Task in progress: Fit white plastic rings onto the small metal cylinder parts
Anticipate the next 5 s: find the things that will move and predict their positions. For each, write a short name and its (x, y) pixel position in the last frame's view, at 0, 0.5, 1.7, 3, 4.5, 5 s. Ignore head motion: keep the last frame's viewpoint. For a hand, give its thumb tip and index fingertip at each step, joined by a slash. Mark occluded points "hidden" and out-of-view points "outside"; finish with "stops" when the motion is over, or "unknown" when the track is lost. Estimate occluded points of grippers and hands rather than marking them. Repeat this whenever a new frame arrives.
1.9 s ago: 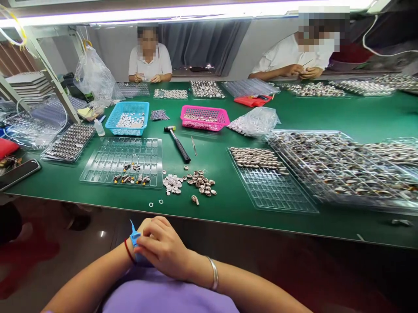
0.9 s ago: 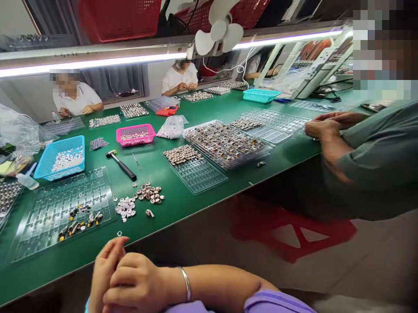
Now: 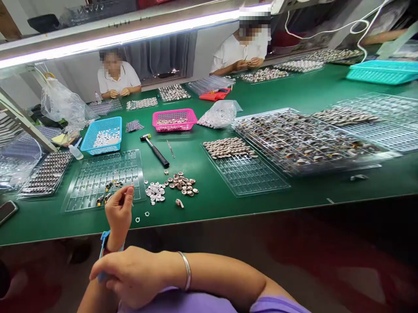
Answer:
left hand: (129, 191)/(124, 191) (59, 201)/(62, 206) (105, 183)/(105, 184) (103, 178)/(104, 180) (108, 198)/(104, 197) (109, 205)/(107, 204)
right hand: (113, 285)/(94, 280) (109, 277)/(102, 272) (129, 250)/(115, 244) (119, 252)/(128, 248) unknown

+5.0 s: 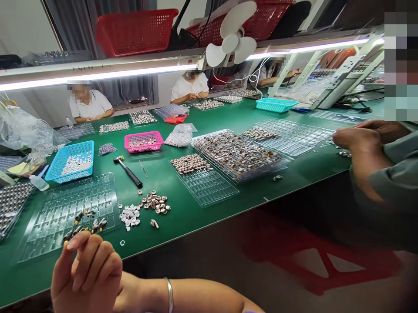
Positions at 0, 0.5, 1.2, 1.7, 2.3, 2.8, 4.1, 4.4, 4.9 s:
small white and rose-gold capped part: (154, 223) (156, 222) (152, 239) (144, 249) (146, 250) (148, 248) (151, 241) stops
left hand: (70, 249)/(68, 248) (116, 273)/(116, 262) (147, 256)/(144, 241) (145, 261)/(143, 252) (143, 266)/(144, 253) (146, 263)/(147, 251) (150, 257)/(153, 247) (148, 260)/(154, 248) (147, 261)/(152, 250)
right hand: (90, 312)/(101, 309) (159, 226)/(152, 223) (153, 243)/(153, 239) (147, 258)/(144, 252) (150, 256)/(148, 254) (154, 257)/(150, 252) (160, 249)/(151, 244) stops

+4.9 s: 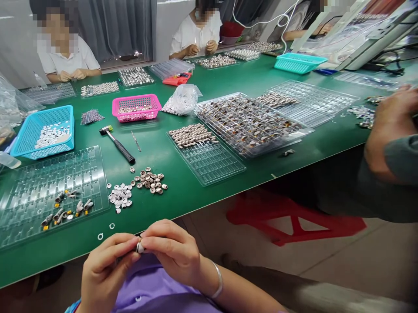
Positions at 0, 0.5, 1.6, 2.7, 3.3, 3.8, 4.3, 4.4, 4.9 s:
small white and rose-gold capped part: (140, 247) (138, 247) (139, 246) (138, 258) (139, 260) (138, 260) (138, 260) (138, 259) (137, 257)
left hand: (135, 255)/(140, 245) (135, 255)/(137, 246) (131, 258)/(140, 245) (131, 260)/(138, 257) (134, 268)/(140, 255) (137, 268)/(139, 253) (133, 271)/(140, 255) (133, 271)/(140, 255) (127, 268)/(138, 256)
right hand: (152, 246)/(139, 246) (150, 246)/(137, 246) (147, 247)/(136, 243) (141, 257)/(137, 261) (147, 260)/(138, 261) (149, 260)/(136, 259) (148, 259)/(137, 258) (149, 258)/(137, 257) (142, 256)/(138, 261)

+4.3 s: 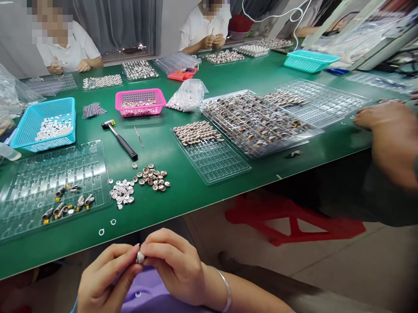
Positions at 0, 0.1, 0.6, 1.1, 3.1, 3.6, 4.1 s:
small white and rose-gold capped part: (140, 257) (140, 256) (139, 254) (138, 257) (141, 265) (142, 274) (146, 257)
left hand: (135, 268)/(143, 252) (135, 268)/(143, 252) (129, 264)/(141, 253) (130, 265)/(139, 260) unknown
right hand: (151, 257)/(140, 255) (152, 256)/(140, 254) (145, 253)/(141, 258) (148, 254)/(138, 262) (153, 266)/(144, 272) (141, 275)/(159, 282) (157, 259)/(158, 273)

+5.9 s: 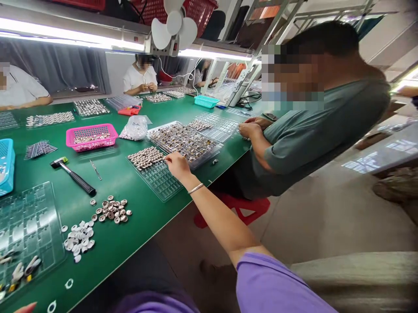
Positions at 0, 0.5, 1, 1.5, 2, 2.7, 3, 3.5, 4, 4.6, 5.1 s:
small metal part with yellow tab: (31, 267) (31, 267) (26, 280) (54, 283) (91, 288) (106, 311) outside (110, 312) (131, 260) (129, 255) (129, 252)
white plastic ring: hidden hidden hidden (86, 279) (93, 297) outside outside outside (117, 260) (118, 256) (117, 254)
right hand: (164, 160)/(165, 159) (150, 177)/(147, 177) (68, 267)/(62, 272) (84, 291)/(83, 275) (103, 289)/(96, 290) outside outside outside (124, 260)/(122, 263) (122, 255)/(121, 260) (121, 253)/(122, 258)

